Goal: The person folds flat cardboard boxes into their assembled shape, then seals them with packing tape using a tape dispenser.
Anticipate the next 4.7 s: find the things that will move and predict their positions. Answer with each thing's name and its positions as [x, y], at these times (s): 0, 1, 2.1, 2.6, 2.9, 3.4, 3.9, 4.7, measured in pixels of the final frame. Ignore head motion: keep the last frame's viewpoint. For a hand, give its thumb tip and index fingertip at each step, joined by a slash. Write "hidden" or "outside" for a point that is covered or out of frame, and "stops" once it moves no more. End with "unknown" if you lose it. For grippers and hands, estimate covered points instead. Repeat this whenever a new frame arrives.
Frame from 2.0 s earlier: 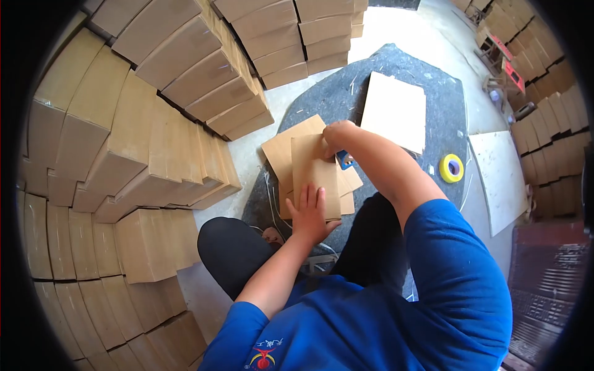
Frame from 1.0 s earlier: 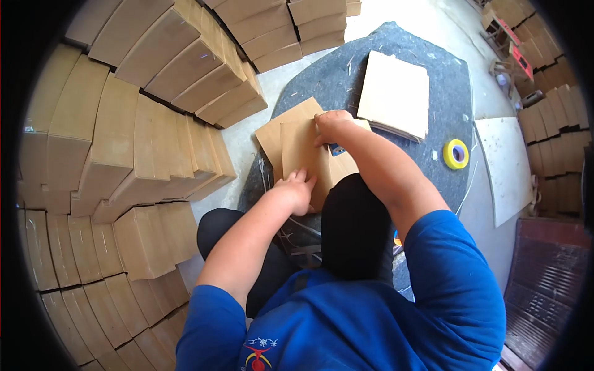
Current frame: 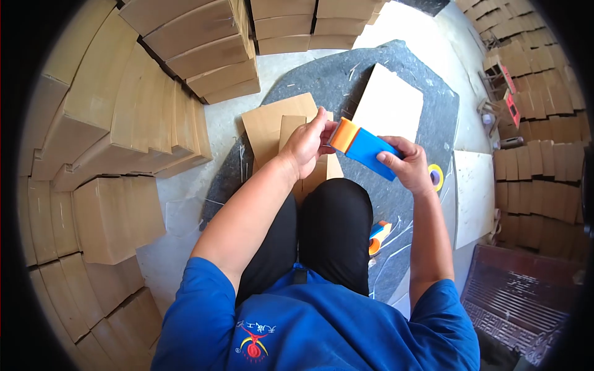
brown cardboard box: [304, 172] [304, 172] [304, 164] [301, 161] [300, 161] [289, 166] [304, 187] [304, 187]
blue and orange tape dispenser: [367, 148] [351, 134] [351, 134] [368, 143] [340, 138] [340, 157] [397, 139] [355, 202]
left hand: [320, 107]/[342, 126] [266, 122]/[265, 126] [315, 123]/[304, 120] [315, 121]/[304, 122] [311, 120]/[304, 121] [273, 122]/[277, 126] [343, 88]/[361, 106] [303, 176]/[320, 177]
right hand: [377, 156]/[379, 141] [359, 130]/[361, 126] [357, 128]/[361, 127] [369, 141]/[377, 137] [339, 142]/[349, 136] [336, 158]/[338, 151] [417, 139]/[412, 134] [372, 194]/[369, 187]

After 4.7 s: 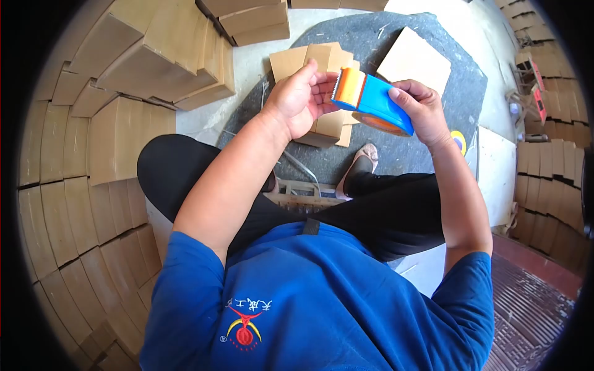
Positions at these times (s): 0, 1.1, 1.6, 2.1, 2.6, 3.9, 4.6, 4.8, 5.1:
brown cardboard box: [327, 116] [327, 116] [323, 92] [328, 84] [329, 85] [324, 93] [333, 88] [328, 80] [323, 70]
blue and orange tape dispenser: [373, 102] [349, 123] [350, 124] [354, 125] [389, 135] [310, 162] [414, 99] [410, 80] [362, 88]
left hand: [321, 65]/[338, 73] [287, 106]/[285, 106] [286, 113]/[285, 126] [333, 147]/[326, 99] [332, 141]/[326, 96] [338, 60]/[329, 42] [288, 75]/[284, 81] [286, 65]/[281, 66] [310, 54]/[337, 73]
right hand: [390, 91]/[388, 90] [356, 117]/[361, 115] [356, 117]/[363, 115] [359, 120]/[365, 117] [393, 130]/[397, 128] [315, 162]/[322, 156] [414, 94]/[422, 94] [417, 75]/[420, 74] [374, 88]/[376, 70]

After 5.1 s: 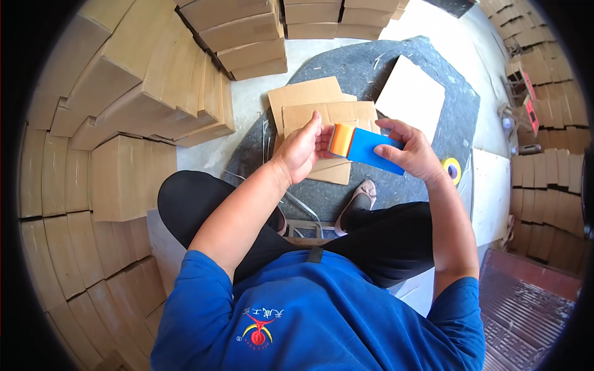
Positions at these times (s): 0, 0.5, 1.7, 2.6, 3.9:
brown cardboard box: [328, 119] [328, 119] [318, 130] [331, 127] hidden
blue and orange tape dispenser: [366, 147] [350, 154] [334, 117] [383, 115] [424, 127]
left hand: [314, 111]/[340, 130] [315, 146]/[318, 144] [277, 135]/[266, 140] [300, 118]/[288, 115] unknown
right hand: [377, 150]/[378, 126] [358, 154]/[362, 127] [336, 114]/[345, 101] [386, 113]/[388, 102] [425, 124]/[426, 118]

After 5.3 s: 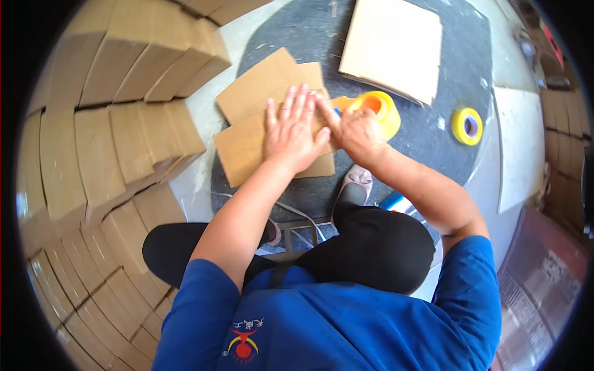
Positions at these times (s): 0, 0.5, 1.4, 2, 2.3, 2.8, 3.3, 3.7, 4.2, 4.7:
brown cardboard box: [265, 144] [257, 147] outside [108, 283] [104, 275] [94, 299] hidden hidden hidden hidden
blue and orange tape dispenser: [367, 113] [365, 133] outside [126, 291] [166, 210] [207, 228] [293, 171] [288, 166] [299, 163] [277, 198]
brown cardboard box: [260, 91] [260, 91] [260, 91] [260, 91] [260, 91] [260, 91] [260, 91] [275, 115] [262, 117] [261, 158]
left hand: [325, 127]/[312, 90] [233, 151]/[206, 151] [149, 361]/[136, 354] [139, 281]/[137, 291] [129, 273]/[132, 280] [114, 259]/[100, 253] [271, 163]/[274, 166] [278, 169]/[253, 171] [250, 165]/[247, 159] [283, 233]/[258, 199]
right hand: [345, 124]/[322, 94] [348, 139]/[342, 103] outside [107, 292]/[86, 266] [128, 207]/[119, 164] [198, 236]/[186, 190] [303, 180]/[311, 135] [301, 183]/[308, 129] [310, 161]/[302, 143] [248, 190]/[283, 188]

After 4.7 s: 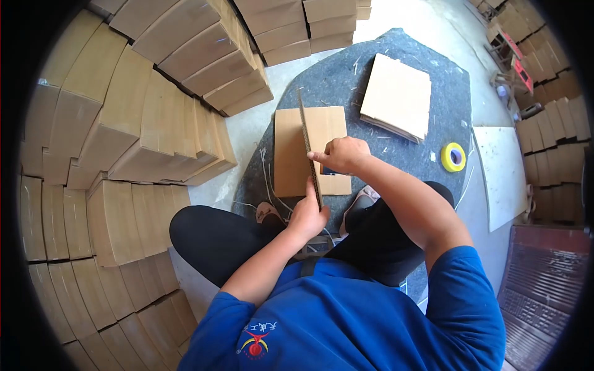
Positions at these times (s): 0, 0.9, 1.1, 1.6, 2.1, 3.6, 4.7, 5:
blue and orange tape dispenser: [330, 169] [344, 176] [356, 188] [347, 199] [344, 199] [354, 192] [332, 139] [335, 139]
left hand: [327, 205]/[309, 176] [296, 140]/[293, 147] [269, 126]/[268, 133] [272, 127]/[264, 118] [311, 173]/[305, 165] [293, 148]/[278, 135] [307, 151]/[298, 133] [304, 149]/[296, 133]
right hand: [313, 156]/[334, 165] [334, 163]/[338, 162] [340, 179]/[347, 177] [329, 188]/[338, 188] [325, 187]/[336, 186] [324, 187]/[330, 157] [311, 128]/[317, 109] [315, 130]/[317, 111]

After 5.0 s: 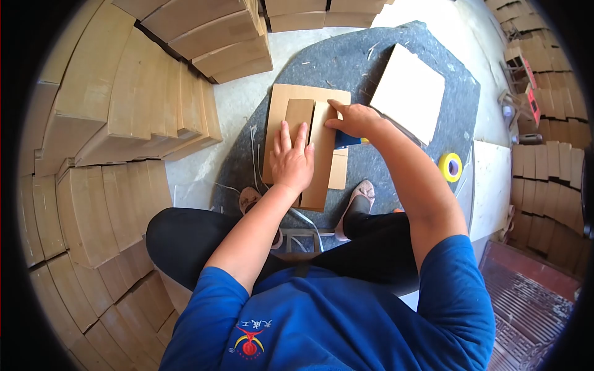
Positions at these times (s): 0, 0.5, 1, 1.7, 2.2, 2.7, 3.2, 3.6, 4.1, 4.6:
blue and orange tape dispenser: [347, 139] [346, 139] [347, 141] [365, 118] [369, 111] [351, 116] [333, 118] [353, 118] stops
left hand: [311, 146]/[303, 124] [309, 144]/[298, 124] [315, 150]/[310, 128] [298, 144]/[310, 131] [308, 116]/[309, 114] [296, 74]/[321, 93] [293, 102]/[296, 100] [278, 105]/[278, 103] [286, 111]/[286, 102] [321, 104]/[321, 102]
right hand: [327, 125]/[331, 101] [325, 128]/[331, 102] [325, 128]/[333, 107] [332, 128]/[337, 114] [376, 104]/[378, 100] [363, 115]/[365, 100] [343, 112]/[350, 96] [362, 113]/[366, 100] stops

